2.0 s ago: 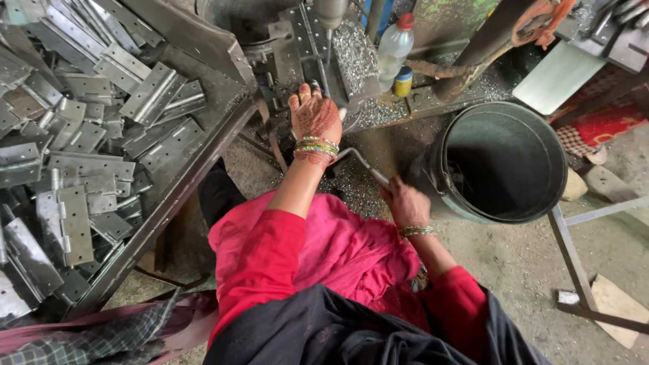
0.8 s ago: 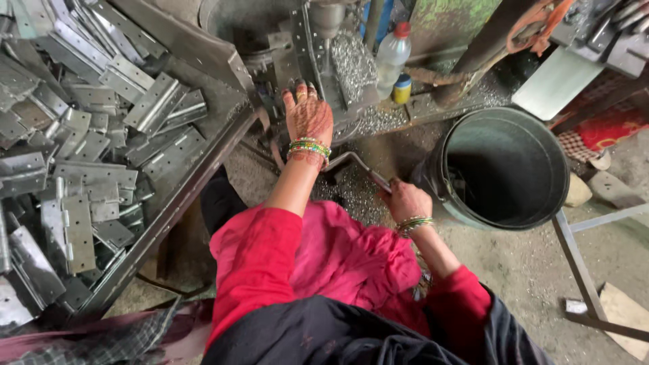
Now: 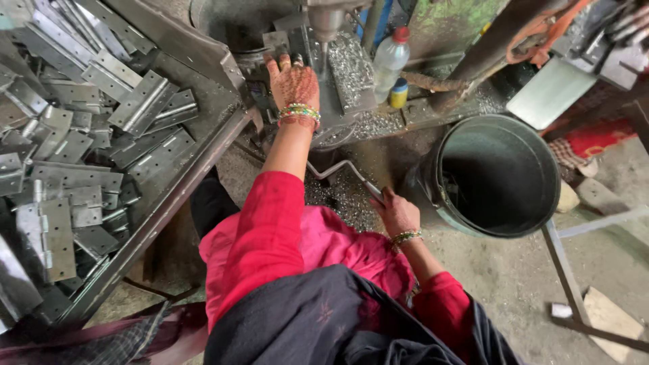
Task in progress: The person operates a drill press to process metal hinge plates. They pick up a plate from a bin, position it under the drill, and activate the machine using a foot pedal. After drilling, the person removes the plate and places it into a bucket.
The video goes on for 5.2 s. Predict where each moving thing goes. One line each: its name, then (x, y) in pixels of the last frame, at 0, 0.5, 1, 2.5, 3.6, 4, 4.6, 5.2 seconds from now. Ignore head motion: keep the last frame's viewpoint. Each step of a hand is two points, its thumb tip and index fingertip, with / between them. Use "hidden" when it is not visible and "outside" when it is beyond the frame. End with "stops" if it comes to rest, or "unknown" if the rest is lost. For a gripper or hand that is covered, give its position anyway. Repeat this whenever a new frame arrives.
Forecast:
steel hinge plate: (301, 49) (311, 110) (295, 92) (320, 106) stops
left hand: (311, 77)/(305, 77) (318, 152)/(312, 136) (347, 90)/(340, 92) (338, 138)/(316, 119) stops
right hand: (373, 200)/(388, 196) (366, 182)/(385, 177) (369, 181)/(388, 177) (372, 183)/(391, 178) (374, 187)/(389, 178) (374, 191)/(390, 182) stops

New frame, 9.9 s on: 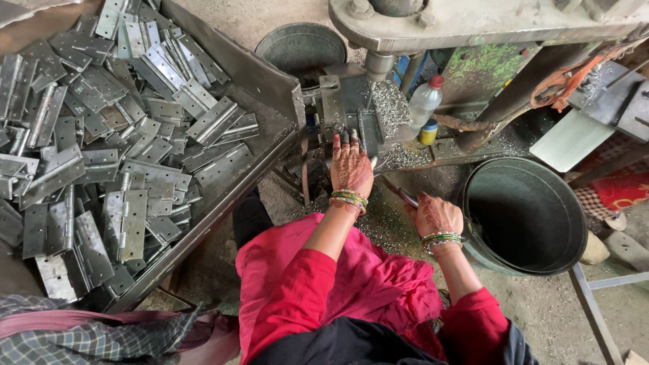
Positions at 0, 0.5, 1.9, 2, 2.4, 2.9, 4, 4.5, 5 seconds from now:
bent metal lever handle: (389, 186) (389, 184) (386, 199) (386, 199) (383, 197) (387, 191) (385, 197) (385, 194) (391, 194)
steel hinge plate: (360, 129) (361, 128) (358, 128) (358, 126) (353, 118) (355, 109) (353, 104) (355, 99) (357, 87)
left hand: (373, 156)/(356, 137) (374, 157)/(357, 138) (370, 152)/(352, 135) (367, 153)/(352, 138) (361, 142)/(350, 127) (358, 137)/(352, 135) (349, 125)/(342, 124) (352, 118)/(345, 115) (350, 122)/(346, 116)
right hand: (406, 208)/(420, 204) (406, 208)/(420, 203) (395, 221)/(410, 222) (398, 220)/(412, 220) (399, 218)/(413, 220) (396, 216)/(411, 219) (404, 221)/(418, 223) (400, 217)/(415, 216) (409, 214)/(421, 213)

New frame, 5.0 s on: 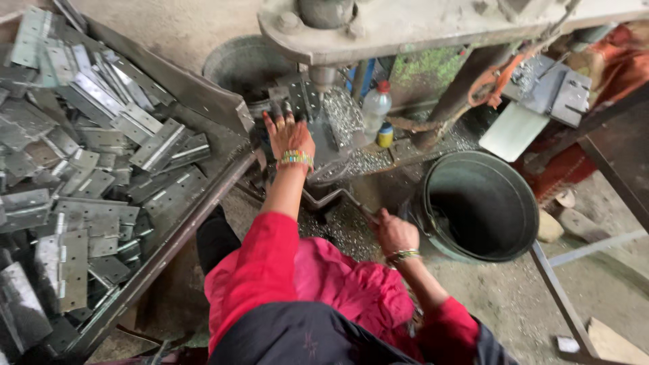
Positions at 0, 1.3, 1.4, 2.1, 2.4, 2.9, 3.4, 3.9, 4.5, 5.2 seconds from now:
bent metal lever handle: (353, 201) (340, 172) (341, 173) (339, 177) (347, 187) (347, 202) (345, 199) (345, 202) (347, 208) (341, 200)
steel hinge plate: (158, 146) (183, 159) (183, 158) (301, 148) (312, 145) (305, 145) (300, 132) (298, 129) (298, 124) (295, 115)
left hand: (303, 134)/(298, 128) (174, 177)/(162, 172) (176, 175)/(161, 169) (325, 175)/(318, 158) (330, 172)/(316, 163) (313, 170)/(307, 169) (310, 163)/(305, 161) (311, 161)/(307, 163) (315, 149)/(309, 149) (300, 139)/(295, 138)
right hand: (372, 218)/(384, 216) (357, 158)/(366, 163) (356, 159)/(367, 166) (351, 163)/(362, 169) (360, 204)/(382, 198) (365, 222)/(379, 223) (365, 220)/(379, 219) (360, 227)/(376, 227) (357, 227)/(377, 229) (358, 223)/(375, 219)

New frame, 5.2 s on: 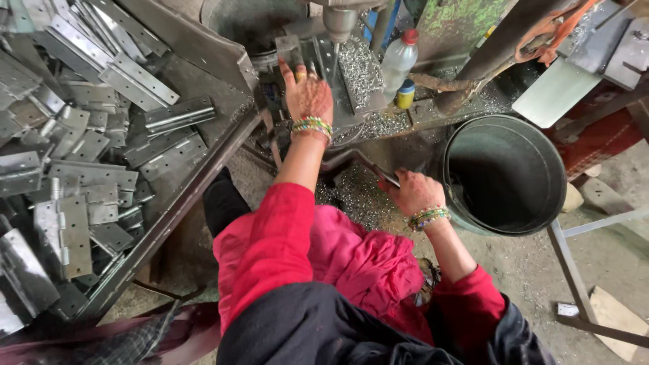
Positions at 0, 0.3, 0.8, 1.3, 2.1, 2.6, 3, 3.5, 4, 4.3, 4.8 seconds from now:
steel hinge plate: (321, 59) (321, 41) (334, 122) (312, 96) (330, 104) (328, 104) (327, 101) stops
left hand: (323, 89)/(317, 87) (323, 76)/(316, 70) (338, 158)/(333, 137) (358, 93)/(347, 94) (342, 137)/(328, 122) (348, 133)/(324, 122) (347, 134)/(325, 122) (346, 131)/(324, 118) stops
right hand: (383, 188)/(401, 185) (377, 194)/(393, 194) (384, 146)/(402, 144) (391, 138)/(406, 140) (390, 144)/(404, 148) (379, 165)/(395, 162) (380, 172)/(394, 167) (380, 178)/(395, 172) (379, 187)/(395, 178) stops

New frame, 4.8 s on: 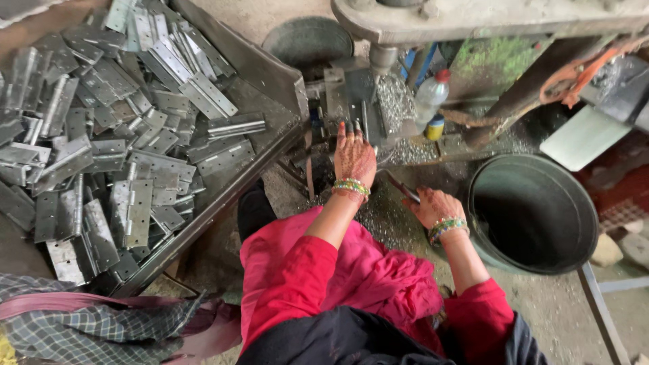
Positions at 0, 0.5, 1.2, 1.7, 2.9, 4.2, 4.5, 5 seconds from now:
bent metal lever handle: (393, 181) (394, 180) (399, 187) (402, 192) (395, 192) (382, 166) (378, 157) (383, 163)
steel hinge plate: (364, 120) (365, 120) (370, 99) (370, 101) (360, 84) (354, 88) stops
steel hinge plate: (237, 126) (237, 126) (237, 126) (237, 126) (237, 126) (222, 105) (219, 131) (230, 141)
left hand: (377, 147)/(359, 135) (375, 150)/(359, 133) (380, 126)/(367, 125) (374, 123)/(366, 110) (359, 106)/(353, 102) (230, 124)/(216, 119) (227, 144)/(212, 140) (234, 157)/(222, 149)
right hand: (403, 201)/(420, 196) (404, 204)/(420, 199) (407, 213)/(423, 217) (412, 220)/(427, 226) (402, 220)/(414, 219) (407, 183)/(426, 177) (406, 161)/(426, 154) (404, 163)/(425, 159)

